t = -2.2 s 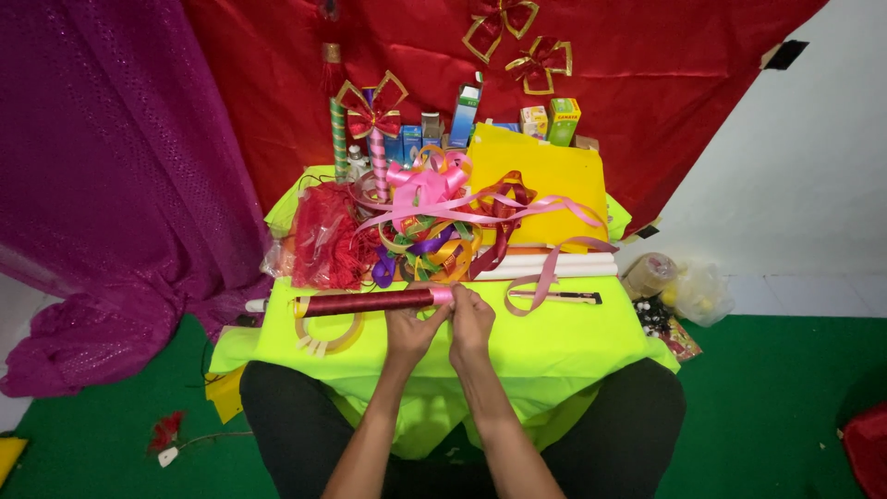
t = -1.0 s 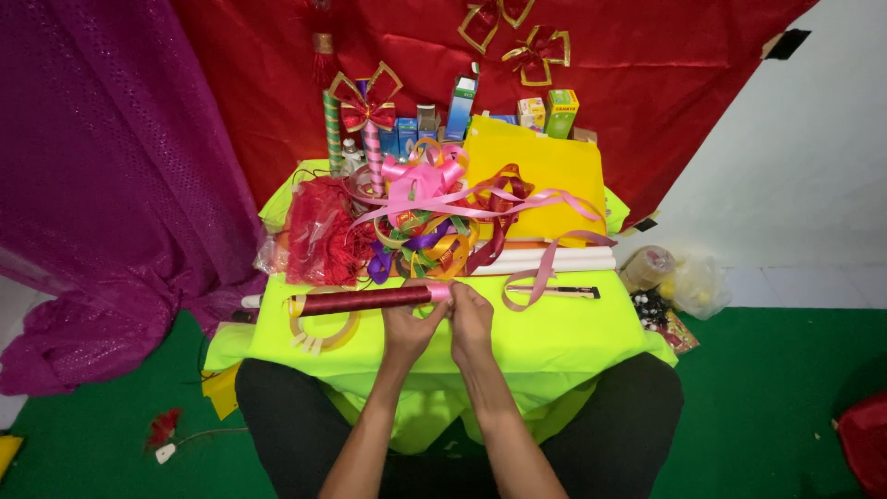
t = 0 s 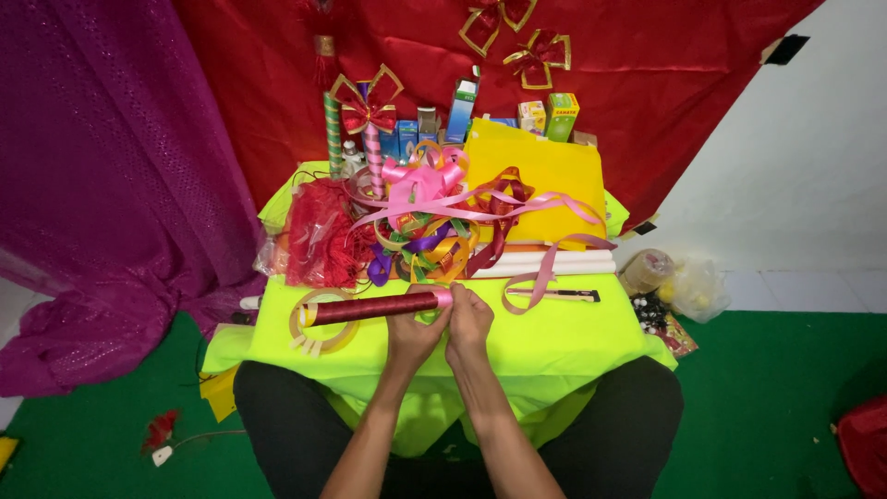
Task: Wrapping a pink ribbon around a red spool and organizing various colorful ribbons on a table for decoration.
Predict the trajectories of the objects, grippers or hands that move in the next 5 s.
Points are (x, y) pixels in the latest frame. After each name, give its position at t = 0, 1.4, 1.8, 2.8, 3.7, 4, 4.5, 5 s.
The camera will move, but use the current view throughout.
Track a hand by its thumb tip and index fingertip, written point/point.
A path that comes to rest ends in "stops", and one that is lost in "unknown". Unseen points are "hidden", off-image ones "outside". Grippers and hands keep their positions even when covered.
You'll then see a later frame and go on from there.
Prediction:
dark red ribbon-wrapped tube: (374, 306) (374, 254) (371, 242) (371, 231) (378, 245) (386, 210) (346, 145) (265, 127)
curled wide pink ribbon: (421, 175) (421, 175) (421, 175) (497, 76) (481, 161) (429, 207) (427, 173) (412, 148)
left hand: (457, 306)/(446, 296) (452, 296)/(438, 269) (371, 247)/(371, 229) (378, 222)/(380, 216) (361, 213)/(387, 220) (422, 202)/(415, 198) (379, 131)/(375, 125) (287, 103)/(280, 105)
right hand: (453, 287)/(447, 296) (459, 279)/(449, 283) (470, 260)/(468, 271) (536, 51)/(539, 30) (475, 143)/(475, 128) (436, 179)/(414, 174) (446, 193)/(436, 171) (502, 183)/(498, 179)

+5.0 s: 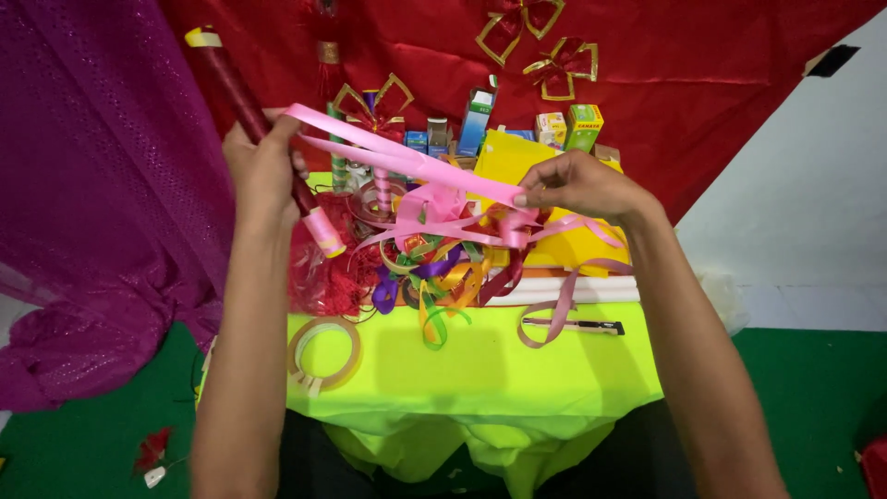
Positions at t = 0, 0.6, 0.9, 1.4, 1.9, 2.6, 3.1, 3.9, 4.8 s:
dark red ribbon-wrapped tube: (268, 143) (315, 174) (336, 202) (412, 231) (420, 253) (406, 245) (362, 213) (351, 128) (58, 105)
curled wide pink ribbon: (430, 168) (495, 153) (556, 184) (548, 199) (540, 214) (540, 214) (540, 214) hidden (539, 223)
long pink satin ribbon: hidden hidden hidden hidden hidden (437, 194) (445, 118) (397, 109) (296, 105)
left hand: (293, 117)/(285, 118) (361, 158)/(345, 145) (373, 184)/(366, 182) (427, 244)/(423, 239) (427, 266)/(421, 263) (421, 262)/(416, 261) (386, 206)/(391, 194) (394, 107)/(381, 109) (36, 41)/(31, 48)
right hand: (527, 207)/(522, 203) (567, 147)/(570, 136) (561, 166)/(562, 153) (506, 187)/(511, 165) (419, 176)/(420, 173) (438, 179)/(440, 182) (472, 54)/(460, 44) (406, 118)/(393, 78) (517, 174)/(513, 171)

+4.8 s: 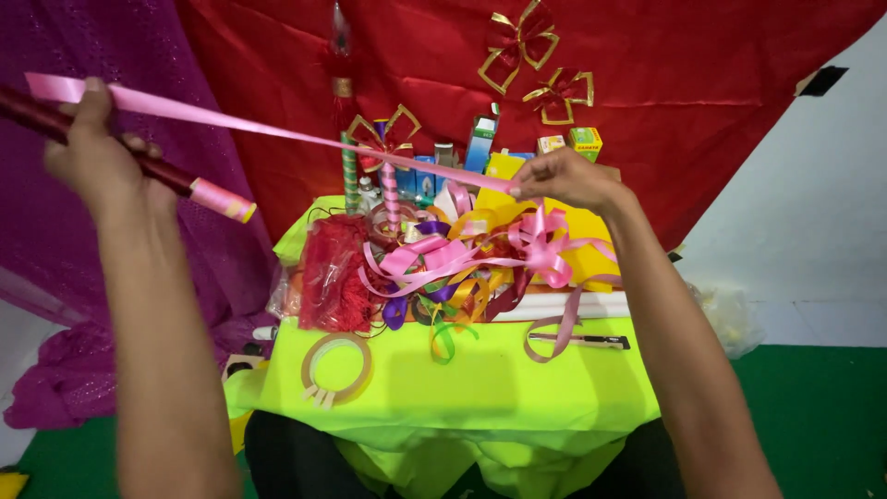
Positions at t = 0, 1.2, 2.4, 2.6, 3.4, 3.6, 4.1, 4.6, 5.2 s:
dark red ribbon-wrapped tube: (104, 146) (350, 185) (384, 195) (392, 198) (367, 190) (356, 188) (369, 202) (389, 210) (391, 185)
curled wide pink ribbon: (542, 243) (551, 156) (512, 202) (511, 211) (519, 219) (525, 218) (558, 241) stops
long pink satin ribbon: (312, 139) (384, 206) (414, 211) (415, 216) (398, 206) (389, 204) (396, 211) (407, 228) (387, 287)
narrow pink ribbon: hidden hidden hidden hidden hidden hidden (453, 196) (497, 142) (469, 165)
left hand: (89, 92)/(84, 97) (390, 172)/(370, 171) (423, 191)/(402, 189) (430, 203)/(416, 198) (401, 180)/(384, 180) (393, 177)/(377, 179) (403, 192)/(389, 192) (417, 207)/(408, 195) (428, 164)/(435, 152)
right hand: (518, 196)/(515, 193) (572, 150)/(570, 136) (525, 185)/(524, 144) (519, 191)/(514, 145) (529, 193)/(508, 184) (541, 197)/(522, 179) (457, 214)/(448, 209) (510, 122)/(511, 109) (485, 172)/(479, 138)

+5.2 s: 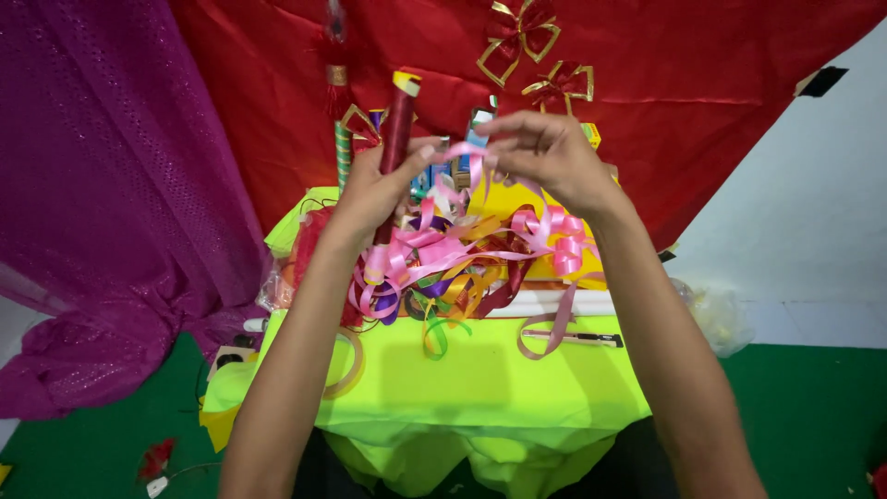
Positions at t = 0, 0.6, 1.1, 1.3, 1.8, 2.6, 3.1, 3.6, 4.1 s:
dark red ribbon-wrapped tube: (391, 173) (434, 194) (430, 194) (414, 204) (426, 351) (436, 430) (442, 412) (428, 435) (416, 440)
narrow pink ribbon: (471, 155) (495, 191) (526, 183) (673, 183) (516, 374) (532, 407) (530, 412) (522, 436) (520, 448)
left hand: (429, 152)/(436, 141) (475, 198)/(474, 188) (471, 188)/(473, 187) (430, 149)/(443, 155) (445, 309)/(462, 316) (464, 382)/(486, 373) (485, 399)/(485, 374) (491, 414)/(481, 377) (506, 413)/(486, 402)
right hand: (487, 163)/(482, 128) (517, 197)/(509, 176) (575, 189)/(556, 172) (726, 156)/(720, 161) (510, 365)/(502, 362) (531, 384)/(525, 390) (529, 395)/(530, 395) (513, 392)/(522, 367) (510, 409)/(514, 390)

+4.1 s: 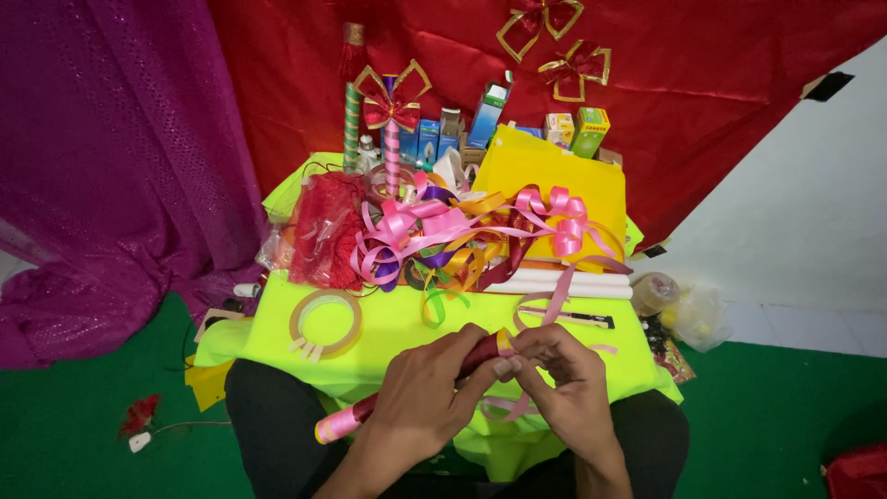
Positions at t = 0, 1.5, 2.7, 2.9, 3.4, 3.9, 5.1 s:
dark red ribbon-wrapped tube: (419, 388) (405, 346) (407, 355) (407, 355) (404, 354) (418, 352) (425, 363)
narrow pink ribbon: (517, 402) (501, 393) (501, 403) (501, 402) (497, 394) (501, 338) (503, 361)
left hand: (508, 367)/(488, 358) (490, 320)/(462, 319) (488, 325)/(463, 330) (488, 324)/(463, 332) (485, 315)/(459, 334) (493, 317)/(472, 332) (497, 325)/(475, 345)
right hand: (508, 368)/(513, 350) (496, 317)/(495, 317) (501, 323)/(496, 320) (501, 321)/(497, 316) (508, 307)/(506, 295) (290, 332)/(288, 337) (294, 344)/(292, 352)

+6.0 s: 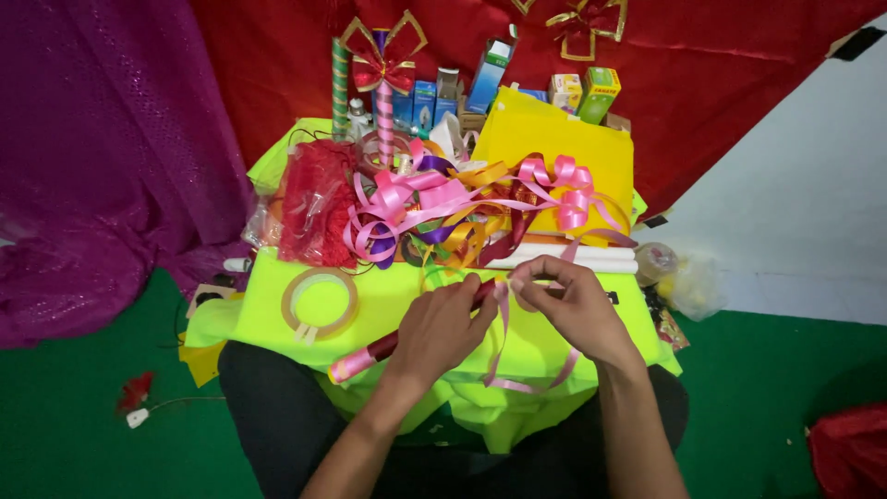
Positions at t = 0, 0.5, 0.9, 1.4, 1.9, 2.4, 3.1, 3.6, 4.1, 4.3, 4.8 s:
left hand: (496, 295)/(471, 310) (499, 301)/(476, 313) (500, 300)/(478, 314) (503, 301)/(479, 315) (504, 300)/(481, 313) (508, 300)/(485, 305) (515, 306)/(492, 302) (516, 305)/(492, 301) (512, 303)/(489, 297) stops
right hand: (517, 289)/(513, 284) (516, 290)/(510, 281) (514, 291)/(509, 283) (511, 289)/(508, 282) (509, 289)/(508, 278) (513, 289)/(529, 275) (517, 279)/(532, 282) (513, 288)/(527, 272) (512, 281)/(515, 259) (504, 283)/(514, 259) (506, 283)/(506, 255)

